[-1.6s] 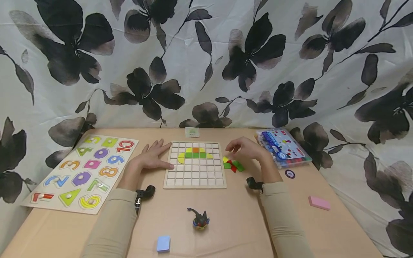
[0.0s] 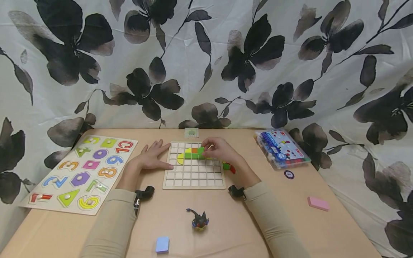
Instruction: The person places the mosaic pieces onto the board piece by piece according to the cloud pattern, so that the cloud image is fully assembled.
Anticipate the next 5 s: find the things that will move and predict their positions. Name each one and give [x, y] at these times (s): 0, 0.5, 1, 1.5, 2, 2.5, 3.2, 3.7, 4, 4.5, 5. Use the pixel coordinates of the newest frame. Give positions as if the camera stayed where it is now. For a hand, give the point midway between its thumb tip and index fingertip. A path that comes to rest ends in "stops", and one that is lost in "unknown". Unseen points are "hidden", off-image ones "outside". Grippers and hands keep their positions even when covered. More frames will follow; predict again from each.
green square tile: [201, 150] [189, 159] stops
green square tile: [240, 169] [240, 169] [240, 169] [240, 169] [240, 169] [239, 167] [232, 150] [213, 147] [201, 151] [195, 160] [195, 161]
right hand: [200, 152] [187, 162] [192, 157] [225, 150] [237, 167] [236, 168] [232, 150] [213, 147] [201, 153] [194, 162] [195, 160]

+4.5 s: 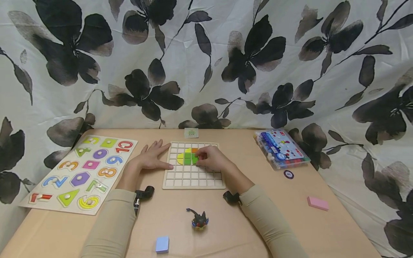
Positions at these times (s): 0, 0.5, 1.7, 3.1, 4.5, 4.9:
green square tile: hidden hidden [226, 166] [219, 154] [202, 162] [202, 162]
right hand: [194, 162] [195, 160] [224, 168] [217, 155] [200, 164] [207, 153]

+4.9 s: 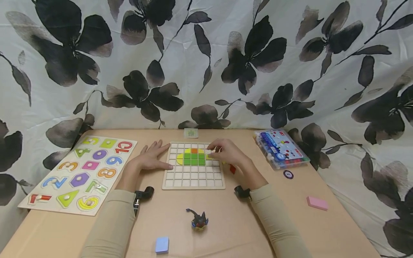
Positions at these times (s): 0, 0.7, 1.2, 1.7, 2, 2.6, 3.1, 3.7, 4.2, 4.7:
yellow quarter-circle tile: hidden [224, 160] [224, 157] [215, 152] [210, 157] [209, 162] stops
right hand: [207, 154] [221, 162] [222, 158] [212, 152] [207, 156] [207, 161] [208, 163] [207, 164] [224, 156] [228, 164]

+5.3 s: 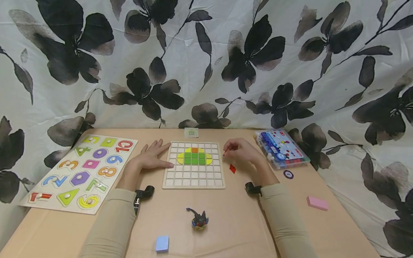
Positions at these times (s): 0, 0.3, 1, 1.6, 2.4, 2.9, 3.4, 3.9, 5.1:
red triangle tile: [225, 153] [207, 154] [187, 168] stops
red triangle tile: [232, 167] [232, 167] [232, 167] [232, 167] [232, 167] [232, 166] [227, 160] [206, 157] [194, 169]
right hand: [224, 154] [206, 155] [186, 168] [184, 171] [225, 156] [231, 167] [227, 161] [205, 157] [195, 167]

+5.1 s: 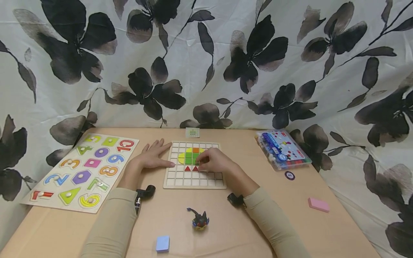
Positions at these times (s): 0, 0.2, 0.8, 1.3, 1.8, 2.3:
red triangle tile: [234, 171] [234, 171] [234, 171] [233, 169] [227, 158] [209, 159]
right hand: [196, 167] [203, 158] [230, 165] [232, 171] [225, 159] [208, 161]

